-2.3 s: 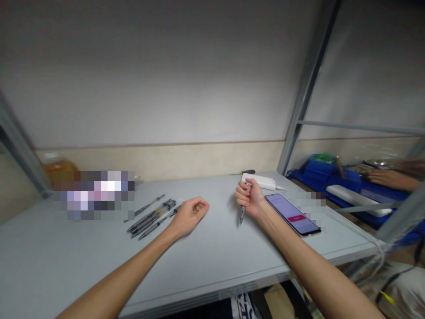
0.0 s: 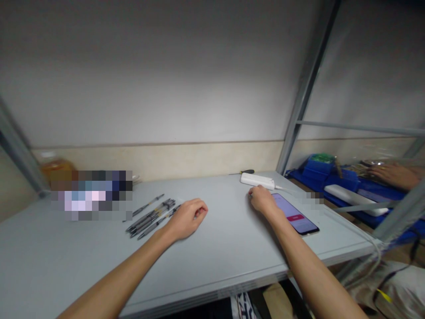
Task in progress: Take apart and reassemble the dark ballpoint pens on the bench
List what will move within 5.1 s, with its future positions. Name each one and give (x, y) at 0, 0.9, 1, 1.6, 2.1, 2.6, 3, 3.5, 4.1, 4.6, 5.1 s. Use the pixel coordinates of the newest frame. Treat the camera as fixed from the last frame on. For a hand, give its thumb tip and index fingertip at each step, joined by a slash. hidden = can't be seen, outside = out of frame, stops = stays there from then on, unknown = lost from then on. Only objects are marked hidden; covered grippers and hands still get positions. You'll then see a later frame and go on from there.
dark ballpoint pen: (158, 222) (160, 226) (180, 218) (193, 234) (209, 203) (209, 206) (213, 209) (208, 212) (210, 205) (207, 203) (206, 201)
left hand: (206, 211)/(208, 216) (182, 211)/(191, 207) (190, 211)/(198, 208) (212, 212)/(210, 205) (203, 205)/(204, 206) (208, 210)/(210, 213) (202, 212)/(207, 212) (204, 214)/(204, 216) (203, 201)/(203, 212) (200, 199)/(199, 210) (198, 198)/(197, 208)
right hand: (256, 198)/(250, 194) (234, 199)/(233, 193) (231, 201)/(230, 195) (210, 215)/(210, 213) (221, 193)/(224, 201) (214, 209)/(214, 209) (213, 211)/(217, 216) (214, 209)/(214, 210) (215, 204)/(219, 204) (213, 205)/(214, 201) (216, 200)/(218, 206)

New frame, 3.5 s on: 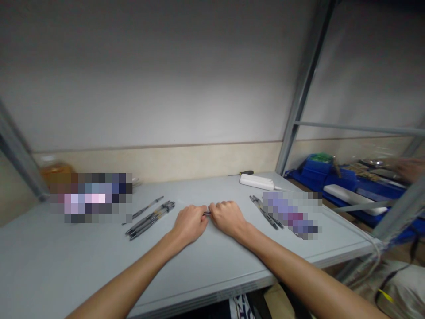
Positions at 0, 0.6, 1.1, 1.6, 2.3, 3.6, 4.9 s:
dark ballpoint pen: (208, 214) (209, 206) (206, 205) (205, 202) (205, 201) (198, 193) (203, 194)
left hand: (203, 215)/(204, 218) (202, 202)/(202, 214) (199, 200)/(198, 211) (197, 200)/(196, 209) (196, 199)/(194, 208) (190, 192)/(190, 198) (193, 195)/(194, 194)
right hand: (213, 211)/(214, 211) (215, 205)/(219, 205) (213, 207)/(213, 202) (216, 202)/(217, 208) (216, 202)/(215, 200) (226, 186)/(226, 188) (220, 193)/(220, 196)

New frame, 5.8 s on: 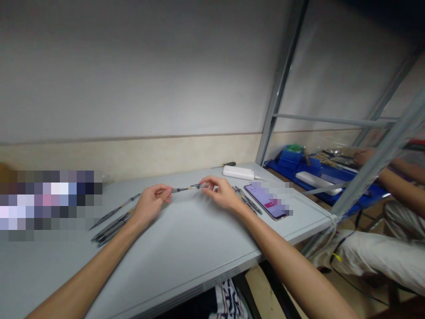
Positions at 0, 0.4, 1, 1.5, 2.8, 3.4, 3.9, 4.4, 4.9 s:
dark ballpoint pen: (183, 189) (185, 191) (186, 193) (187, 194) (210, 186) (228, 183) (236, 182) (234, 188) (223, 189)
bunch of dark pens: (116, 227) (116, 227) (116, 227) (116, 227) (116, 227) (125, 220) (126, 218) (132, 216) (131, 218)
left hand: (174, 190)/(173, 192) (178, 192)/(176, 194) (177, 191)/(173, 197) (179, 193)/(176, 197) (195, 206)/(197, 202) (143, 212)/(151, 191) (140, 205)/(148, 194) (149, 199)/(145, 192) (148, 198)/(142, 204)
right hand: (201, 189)/(199, 185) (200, 191)/(198, 186) (200, 191)/(199, 192) (199, 191)/(199, 196) (213, 170)/(209, 172) (227, 157)/(231, 166) (235, 157)/(237, 166) (226, 164)/(226, 170) (219, 186)/(219, 190)

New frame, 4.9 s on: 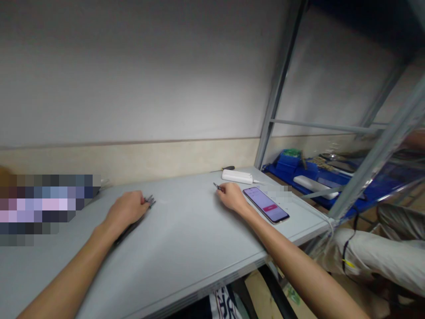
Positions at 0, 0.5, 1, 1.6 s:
dark ballpoint pen: (224, 193) (230, 198) (239, 204) (239, 204)
dark ballpoint pen: hidden (134, 209) (165, 198) (195, 196)
left hand: (149, 202)/(143, 208) (147, 197)/(142, 203) (176, 192)/(176, 191) (183, 202)/(185, 201)
right hand: (220, 190)/(219, 194) (215, 201)/(213, 195) (201, 205)/(196, 190) (210, 190)/(211, 198)

